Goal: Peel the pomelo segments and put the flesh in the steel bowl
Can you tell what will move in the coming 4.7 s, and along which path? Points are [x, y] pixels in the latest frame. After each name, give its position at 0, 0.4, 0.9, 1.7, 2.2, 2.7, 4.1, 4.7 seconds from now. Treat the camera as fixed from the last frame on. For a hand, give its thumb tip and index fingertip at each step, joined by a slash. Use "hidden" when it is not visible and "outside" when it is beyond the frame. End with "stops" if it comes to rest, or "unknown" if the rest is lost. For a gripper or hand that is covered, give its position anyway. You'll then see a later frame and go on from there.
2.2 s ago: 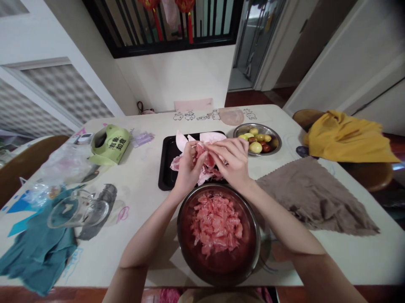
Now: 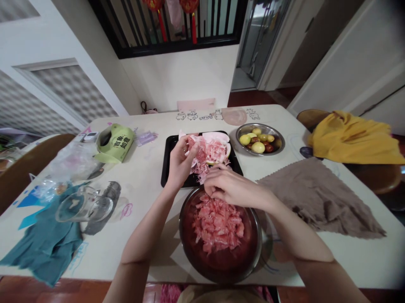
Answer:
pink pomelo segment with membrane: [195, 147] [200, 151] [211, 149] [215, 151] [214, 151] [217, 153] [209, 149] [200, 149]
left hand: [199, 144]/[198, 137] [202, 147]/[199, 145] [214, 154]/[214, 141] [215, 157]/[214, 145] [213, 158]/[214, 139] [212, 158]/[217, 148] [212, 153]/[211, 147] [211, 154]/[206, 142]
right hand: [214, 190]/[213, 201] [210, 165]/[210, 167] [217, 153]/[213, 146] [225, 147]/[218, 145] [221, 154]/[215, 152] [222, 153]/[216, 153] [212, 152]/[213, 144] [216, 155]/[206, 150]

